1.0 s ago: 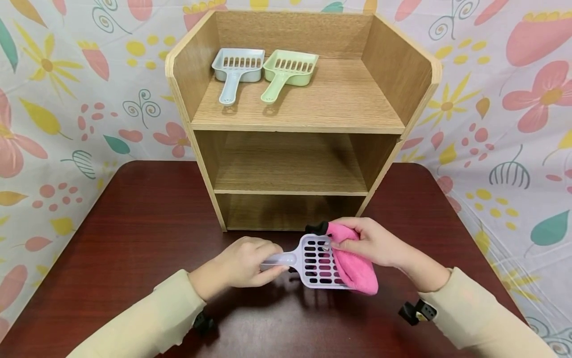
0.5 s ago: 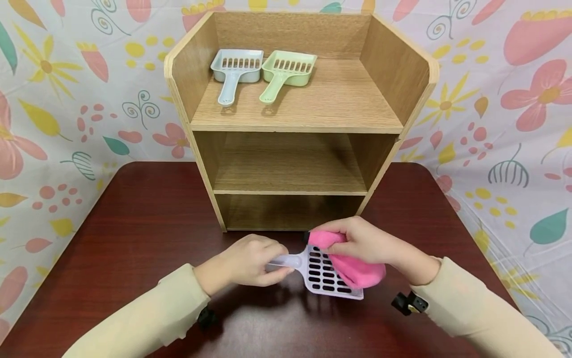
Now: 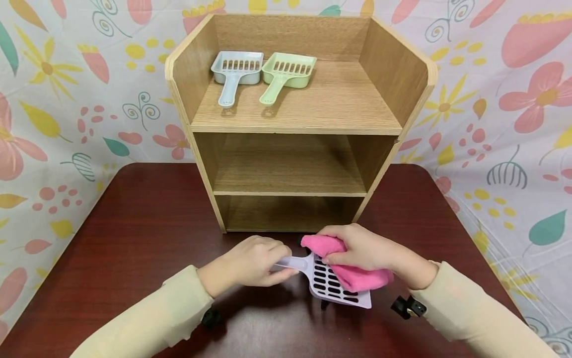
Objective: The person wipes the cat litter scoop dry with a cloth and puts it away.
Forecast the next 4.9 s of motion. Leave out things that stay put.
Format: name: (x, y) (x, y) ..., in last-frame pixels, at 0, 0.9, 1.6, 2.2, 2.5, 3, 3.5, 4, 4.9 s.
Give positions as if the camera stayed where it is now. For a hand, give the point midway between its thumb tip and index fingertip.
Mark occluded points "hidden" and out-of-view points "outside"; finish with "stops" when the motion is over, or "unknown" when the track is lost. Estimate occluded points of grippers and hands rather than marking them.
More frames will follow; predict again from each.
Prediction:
lavender litter scoop: (325, 275) (310, 239) (318, 230) (321, 231) (320, 235) (325, 230) (320, 239) (318, 251) (315, 250)
pink cloth with black trim: (350, 266) (349, 258) (344, 249) (349, 245) (362, 239) (352, 245) (361, 240) (352, 249) (347, 252)
left hand: (300, 264) (287, 241) (296, 246) (303, 253) (303, 254) (309, 253) (302, 256) (294, 260) (292, 258)
right hand: (328, 252) (359, 225) (371, 231) (372, 234) (382, 230) (371, 237) (382, 229) (372, 223) (359, 229)

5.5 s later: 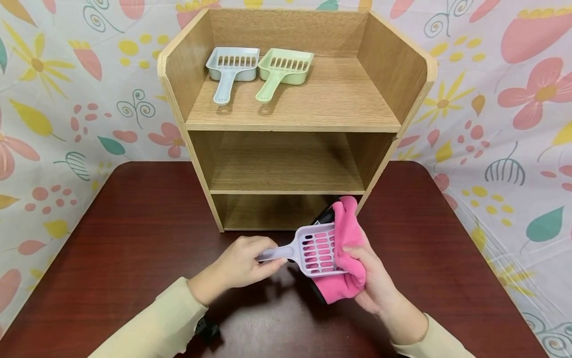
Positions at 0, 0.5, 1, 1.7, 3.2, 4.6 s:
lavender litter scoop: (310, 251) (316, 250) (309, 250) (313, 251) (318, 237) (320, 114)
pink cloth with black trim: (345, 253) (348, 255) (345, 252) (346, 253) (381, 242) (383, 251)
left hand: (289, 259) (292, 260) (288, 259) (291, 259) (285, 242) (285, 135)
right hand: (349, 234) (354, 239) (345, 240) (347, 245) (391, 232) (400, 238)

